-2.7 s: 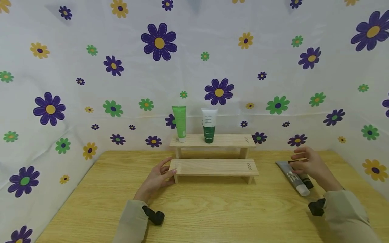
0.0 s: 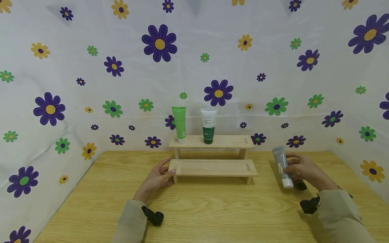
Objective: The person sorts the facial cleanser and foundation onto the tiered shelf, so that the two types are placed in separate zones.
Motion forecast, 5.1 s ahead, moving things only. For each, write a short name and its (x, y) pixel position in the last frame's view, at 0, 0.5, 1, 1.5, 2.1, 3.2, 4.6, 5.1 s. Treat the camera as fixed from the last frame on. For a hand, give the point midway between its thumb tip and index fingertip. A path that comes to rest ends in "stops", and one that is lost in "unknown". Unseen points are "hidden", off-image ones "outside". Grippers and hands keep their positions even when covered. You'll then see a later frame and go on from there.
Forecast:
gray facial cleanser tube: (282, 167) (281, 160) (281, 155) (279, 148) (274, 140) (261, 129) (241, 125) (239, 125)
right hand: (283, 161) (283, 156) (282, 152) (279, 146) (274, 137) (261, 128) (242, 126) (240, 125)

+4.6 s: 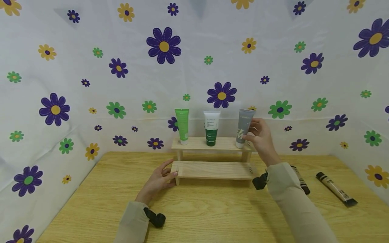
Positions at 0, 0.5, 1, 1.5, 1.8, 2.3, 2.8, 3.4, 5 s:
right hand: (245, 128) (243, 127) (243, 126) (255, 128) (263, 132) (274, 139) (281, 146) (287, 156) (297, 172)

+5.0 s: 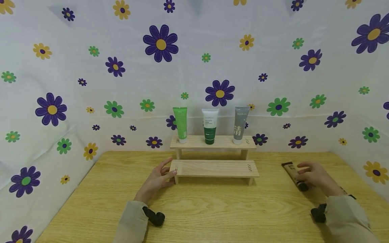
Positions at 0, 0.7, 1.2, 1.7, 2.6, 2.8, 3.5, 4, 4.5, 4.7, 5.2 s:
beige foundation tube with black cap: (294, 175) (290, 167) (286, 160) (280, 157) (265, 151) (261, 151) (250, 151) (239, 150) (231, 149) (228, 149) (221, 150)

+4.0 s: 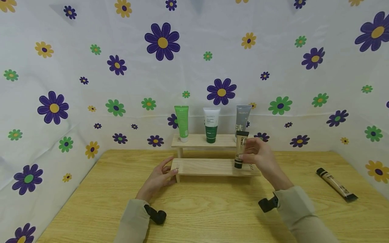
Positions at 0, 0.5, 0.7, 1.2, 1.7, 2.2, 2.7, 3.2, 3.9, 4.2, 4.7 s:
beige foundation tube with black cap: (240, 149) (233, 148) (229, 148) (222, 149) (214, 150) (207, 152) (200, 152) (194, 154) stops
right hand: (241, 148) (235, 148) (231, 147) (224, 148) (216, 150) (209, 152) (202, 151) (197, 153) (212, 154) (222, 154) (237, 155)

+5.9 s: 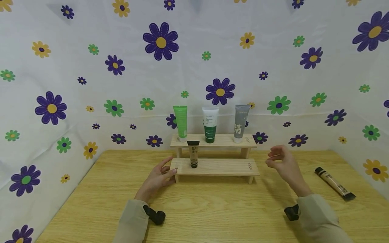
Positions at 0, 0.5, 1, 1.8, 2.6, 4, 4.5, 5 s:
right hand: (267, 154) (280, 155) (294, 158) (317, 162) (330, 163) unknown

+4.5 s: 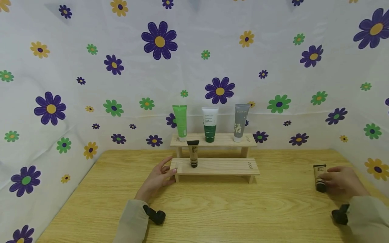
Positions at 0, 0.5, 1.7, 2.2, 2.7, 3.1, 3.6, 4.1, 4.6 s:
beige foundation tube with black cap: hidden hidden (290, 163) (282, 160) (275, 156) (268, 154) (258, 153) (254, 153) (250, 153)

